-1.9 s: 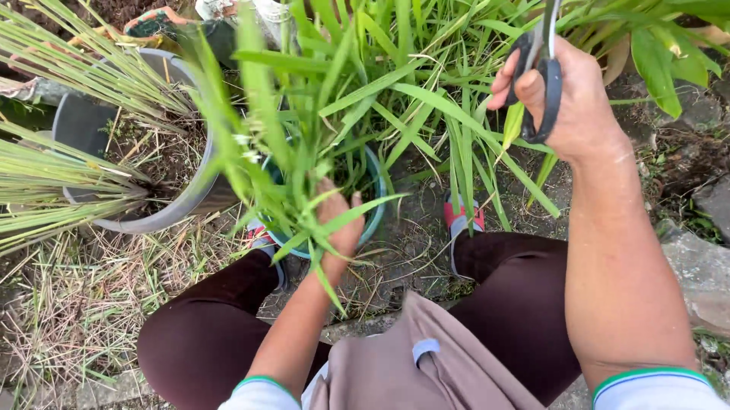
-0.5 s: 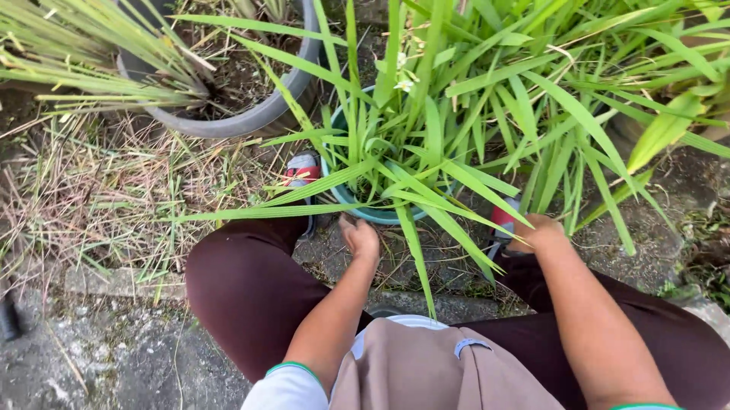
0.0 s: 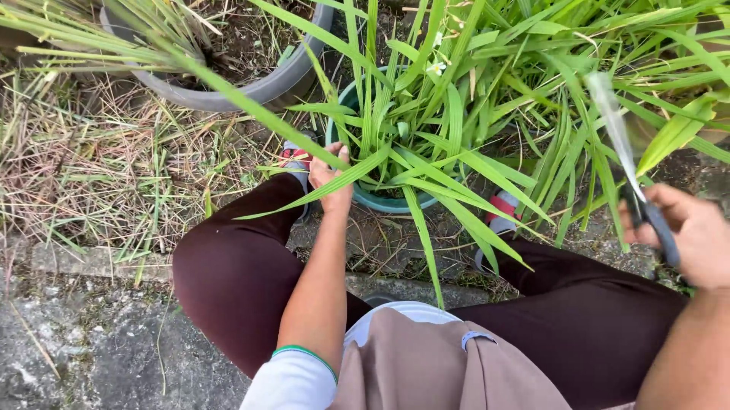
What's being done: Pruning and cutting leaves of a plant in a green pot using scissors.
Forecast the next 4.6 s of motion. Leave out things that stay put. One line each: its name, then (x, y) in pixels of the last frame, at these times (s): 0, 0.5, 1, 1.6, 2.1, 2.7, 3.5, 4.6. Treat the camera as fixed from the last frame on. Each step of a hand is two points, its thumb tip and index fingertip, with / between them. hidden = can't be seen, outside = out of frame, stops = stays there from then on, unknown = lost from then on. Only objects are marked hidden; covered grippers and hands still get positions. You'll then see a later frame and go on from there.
black-handled scissors: (633, 188) (408, 253) (376, 218) (369, 216) (362, 224) (371, 261) (410, 186) (424, 186)
green pot with white-flowered plant: (397, 141) (397, 141) (397, 141) (397, 141) (397, 141) (397, 141) (372, 142) (377, 141)
left hand: (344, 149)/(337, 145) (319, 160)/(317, 158) (315, 161)/(317, 165) (302, 164)/(307, 167) (240, 187)/(236, 191) (331, 191)/(328, 192) (344, 190)/(337, 193) (356, 188)/(354, 194)
right hand: (625, 223)/(622, 208) (409, 277)/(426, 280) (381, 223)/(382, 250) (377, 227)/(383, 248) (371, 229)/(373, 253) (388, 303)/(390, 281) (434, 239)/(456, 197) (453, 214)/(464, 188)

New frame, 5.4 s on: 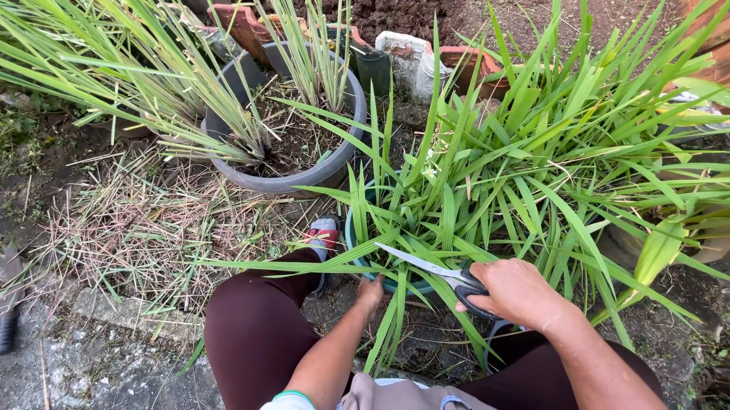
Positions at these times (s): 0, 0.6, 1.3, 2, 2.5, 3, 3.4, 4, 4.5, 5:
black-handled scissors: (447, 274) (459, 270) (557, 226) (568, 267) (565, 277) (550, 291) (558, 279) (560, 277) (543, 296) (486, 277)
green pot with white-flowered plant: (404, 233) (403, 230) (405, 225) (401, 227) (401, 201) (390, 189) (383, 171) (403, 161) stops
left hand: (381, 275)/(381, 277) (384, 272)/(383, 272) (381, 271)/(386, 276) (376, 280)/(383, 282) (372, 239)/(379, 236) (347, 217)/(353, 214) (357, 220)/(362, 222) (421, 201)/(432, 207) (409, 244)/(417, 246) (407, 254)/(414, 259)
right hand: (470, 303)/(482, 282) (474, 302)/(496, 281) (554, 259)/(586, 259) (574, 305)/(599, 293) (577, 316)/(597, 305) (565, 331)/(589, 315) (565, 315)/(589, 303) (564, 325)/(601, 305) (548, 340)/(574, 325) (477, 297)/(512, 305)

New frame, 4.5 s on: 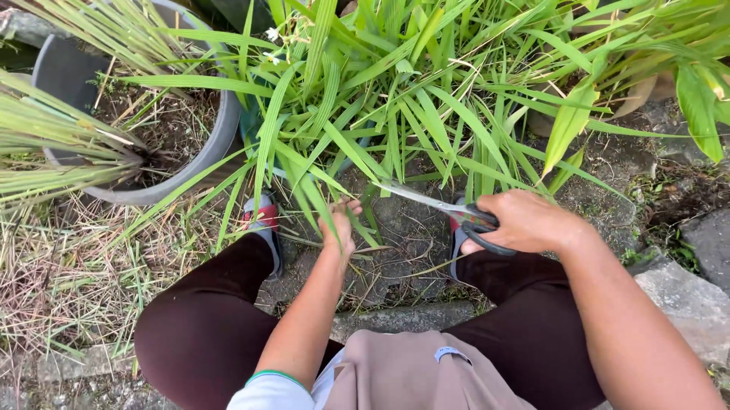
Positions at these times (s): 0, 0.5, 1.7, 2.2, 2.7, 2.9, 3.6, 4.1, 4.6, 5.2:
black-handled scissors: (456, 212) (411, 208) (408, 185) (413, 167) (493, 135) (585, 110) (598, 81) (627, 98) (602, 126) (566, 117)
dark pot with long-leaved plant: (428, 74) (428, 74) (428, 74) (428, 74) (428, 74) (428, 74) (428, 74) (428, 74) (428, 74) (414, 67)
left hand: (341, 199)/(350, 198) (344, 210)/(353, 211) (311, 247)/(309, 248) (245, 235)/(247, 229) (236, 193)/(236, 177) (221, 167)/(230, 160) (385, 186)/(380, 185) (413, 143)/(414, 150) (410, 123)/(416, 129) (414, 120)/(415, 122)
right hand: (467, 252)/(492, 226) (407, 231)/(445, 223) (418, 217)/(446, 203) (419, 196)/(422, 195) (483, 166)/(480, 170) (599, 119)/(558, 136) (580, 115)/(573, 124) (592, 136)/(597, 133) (573, 163)/(588, 157) (543, 149)/(568, 146)

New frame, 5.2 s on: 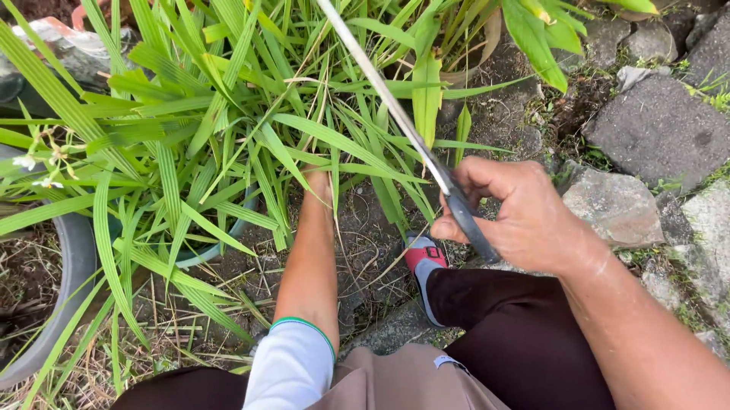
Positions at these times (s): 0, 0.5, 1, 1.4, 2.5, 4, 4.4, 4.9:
black-handled scissors: (443, 182) (408, 189) (417, 182) (413, 223) (382, 187) (551, 142) (446, 213) (457, 212)
green pot with white-flowered plant: (171, 188) (171, 188) (171, 188) (171, 188) (78, 146) (89, 173) stops
dark pot with long-leaved plant: (285, 102) (288, 128) (315, 203) (336, 202) stops
left hand: (315, 148)/(318, 146) (345, 159)/(345, 155) (381, 242)/(382, 236) (216, 279)/(248, 262) (146, 180)/(171, 170) (316, 222)/(298, 211) (367, 224)/(367, 209) (338, 198)/(340, 155)
right hand: (433, 232)/(458, 211) (407, 244)/(441, 216) (406, 238)/(430, 207) (414, 268)/(428, 254) (382, 232)/(399, 222) (528, 169)/(530, 162) (470, 262)/(503, 232) (471, 259)/(499, 217)

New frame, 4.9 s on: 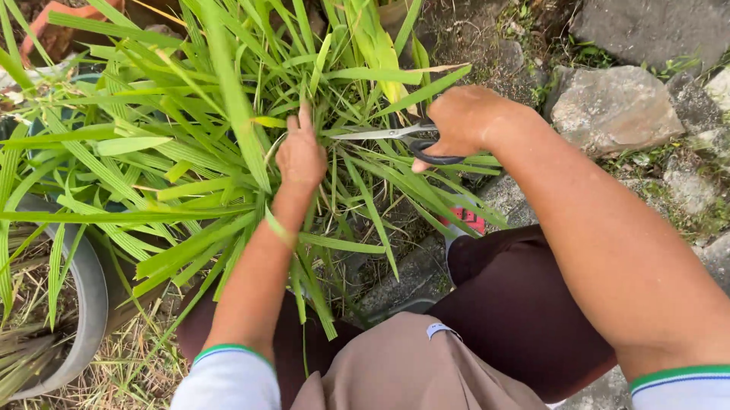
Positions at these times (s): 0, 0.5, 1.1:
black-handled scissors: (401, 133) (394, 119) (381, 117)
left hand: (308, 148)/(300, 107) (318, 138)/(322, 134) (324, 138)/(327, 135)
right hand: (418, 174)/(448, 131) (415, 156)/(437, 108) (417, 109)/(414, 104)

